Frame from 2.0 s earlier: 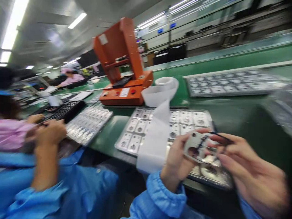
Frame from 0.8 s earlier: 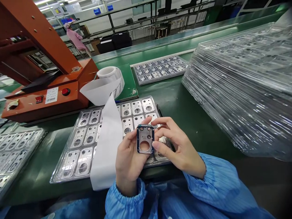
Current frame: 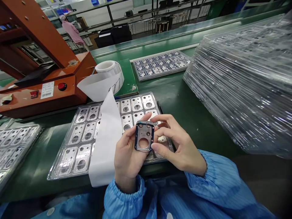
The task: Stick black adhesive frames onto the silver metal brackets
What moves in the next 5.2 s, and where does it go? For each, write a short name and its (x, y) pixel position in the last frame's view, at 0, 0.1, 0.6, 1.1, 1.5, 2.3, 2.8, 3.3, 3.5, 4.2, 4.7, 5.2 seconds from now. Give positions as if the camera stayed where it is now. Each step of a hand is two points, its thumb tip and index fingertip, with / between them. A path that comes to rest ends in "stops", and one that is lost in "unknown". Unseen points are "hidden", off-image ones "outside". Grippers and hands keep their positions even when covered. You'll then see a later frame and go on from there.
silver metal bracket: (144, 137) (144, 136) (134, 144) (135, 141) (142, 145) (131, 138) (131, 138) (134, 137) (134, 137) (134, 137) (135, 137) (128, 133)
black adhesive frame: (144, 135) (145, 135) (155, 125) (159, 121) (160, 119) (152, 122) (150, 119) (154, 117) (154, 118) (155, 119) (156, 119) (173, 118)
left hand: (137, 126)/(148, 115) (137, 125)/(147, 115) (129, 128)/(135, 131) (145, 127)/(147, 133) (149, 131)/(153, 136) (139, 127)/(141, 133) (139, 125)/(139, 127) (143, 126)/(141, 125) (142, 126)/(141, 125) (143, 125)/(141, 125) (143, 125)/(142, 125) (133, 123)/(134, 117)
right hand: (153, 145)/(155, 147) (153, 144)/(156, 146) (162, 136)/(165, 138) (166, 130)/(167, 132) (169, 122)/(165, 121) (169, 123)/(163, 123) (165, 128)/(163, 128) (163, 125)/(163, 127) (164, 125)/(164, 125) (165, 126)/(164, 128) (164, 127)/(165, 129) (168, 127)/(171, 130)

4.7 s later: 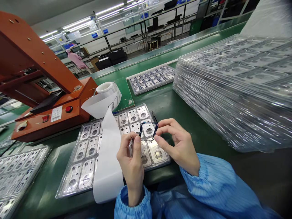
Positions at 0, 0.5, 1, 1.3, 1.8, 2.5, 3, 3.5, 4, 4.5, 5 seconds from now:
silver metal bracket: (131, 148) (125, 145) (137, 155) (137, 148) (147, 152) (142, 145) (141, 144) stops
black adhesive frame: (148, 130) (161, 128) (145, 141) (144, 145) (169, 108) (144, 150) (141, 148) (141, 144) stops
left hand: (137, 137)/(137, 136) (129, 135)/(130, 130) (130, 138)/(143, 137) (129, 134)/(140, 132) (142, 140)/(149, 145) (133, 134)/(142, 127) (132, 135)/(140, 127) (131, 135)/(140, 127) (130, 135)/(138, 128) stops
right hand: (156, 136)/(156, 138) (159, 136)/(160, 138) (152, 151)/(155, 154) (150, 153)/(152, 155) (152, 141)/(160, 118) (151, 159)/(154, 163) (149, 155)/(151, 158) (149, 152)/(150, 155) (148, 152)/(150, 155) (148, 154)/(151, 156) (147, 152)/(149, 154)

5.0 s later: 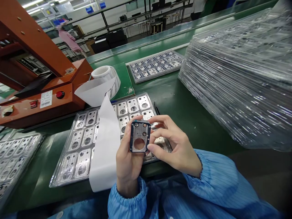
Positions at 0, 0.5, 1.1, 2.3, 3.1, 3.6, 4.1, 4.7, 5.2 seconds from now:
silver metal bracket: (140, 137) (140, 137) (141, 137) (141, 135) (142, 135) (148, 140) (152, 142) (146, 136) (143, 136)
black adhesive frame: (140, 136) (140, 136) (141, 136) (142, 134) (142, 135) (148, 139) (152, 142) (149, 140) (143, 135)
left hand: (129, 126)/(138, 119) (129, 126)/(138, 119) (128, 127)/(138, 119) (129, 126)/(137, 118) (131, 127)/(137, 119) (137, 129)/(145, 120) (145, 130)/(151, 119) (138, 126)/(144, 117) (135, 125)/(143, 117)
right hand: (149, 145)/(150, 148) (150, 145)/(151, 148) (149, 144)/(151, 146) (153, 137)/(154, 141) (154, 140)/(159, 138) (161, 128)/(151, 124) (160, 129)/(151, 124) (163, 137)/(158, 138) (165, 130)/(159, 125)

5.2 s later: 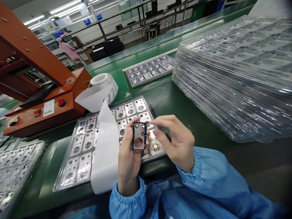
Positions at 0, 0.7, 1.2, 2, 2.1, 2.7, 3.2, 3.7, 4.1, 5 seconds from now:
silver metal bracket: (139, 136) (143, 138) (142, 137) (137, 137) (137, 137) (134, 141) (130, 140) (133, 140) (127, 140) (133, 141)
black adhesive frame: (139, 136) (143, 138) (143, 142) (147, 145) (147, 146) (146, 136) (156, 121) (155, 120) (139, 114) (152, 115)
left hand: (131, 127)/(138, 119) (136, 129)/(143, 121) (136, 128)/(142, 120) (128, 126)/(135, 123) (128, 126)/(135, 123) (127, 127)/(133, 128) (139, 129)/(140, 128) (143, 129)/(143, 135) (135, 128)/(137, 129) (139, 130)/(142, 123)
right hand: (157, 130)/(151, 125) (154, 128)/(146, 123) (154, 135)/(149, 136) (157, 152)/(153, 157) (158, 152)/(153, 159) (162, 135)/(159, 136) (171, 119)/(170, 116) (172, 118)/(168, 110) (165, 120)/(164, 119) (152, 125)/(152, 129)

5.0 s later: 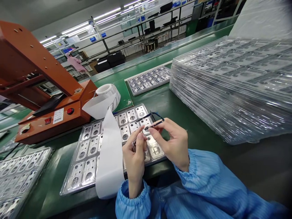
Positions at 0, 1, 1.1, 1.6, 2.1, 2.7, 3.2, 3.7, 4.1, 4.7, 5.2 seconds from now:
silver metal bracket: (135, 144) (146, 147) (144, 144) (139, 142) (140, 144) (140, 143) (140, 142) (140, 142) (138, 141) (136, 139) (138, 142)
black adhesive frame: (151, 120) (157, 105) (159, 105) (142, 141) (142, 143) (142, 142) (142, 142) (142, 141) (142, 142) (138, 145) (138, 142)
left hand: (141, 134)/(144, 128) (138, 137)/(147, 131) (136, 135)/(144, 128) (130, 133)/(137, 127) (132, 133)/(140, 127) (132, 133)/(140, 127) (132, 133)/(139, 128) (132, 133)/(139, 128) (130, 132)/(136, 128) (127, 133)/(132, 127) (127, 136)/(132, 128)
right hand: (152, 129)/(152, 132) (150, 132)/(153, 116) (153, 130)/(155, 117) (148, 149)/(150, 150) (148, 149)/(150, 150) (148, 149)/(150, 150) (148, 148)/(151, 149) (148, 147)/(150, 148) (148, 144)/(146, 145) (147, 140)/(143, 136) (148, 142)/(144, 130)

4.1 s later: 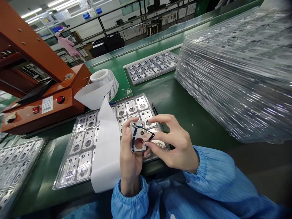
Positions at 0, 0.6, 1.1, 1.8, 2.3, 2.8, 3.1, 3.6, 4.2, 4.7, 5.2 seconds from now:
black adhesive frame: (142, 137) (138, 141) (138, 139) (140, 139) stops
right hand: (150, 140)/(148, 141) (148, 136)/(144, 131) (150, 139)/(146, 124) (149, 134)/(152, 135) (148, 133)/(150, 134) (148, 133)/(152, 135) (148, 133)/(151, 135) (150, 133)/(151, 136) stops

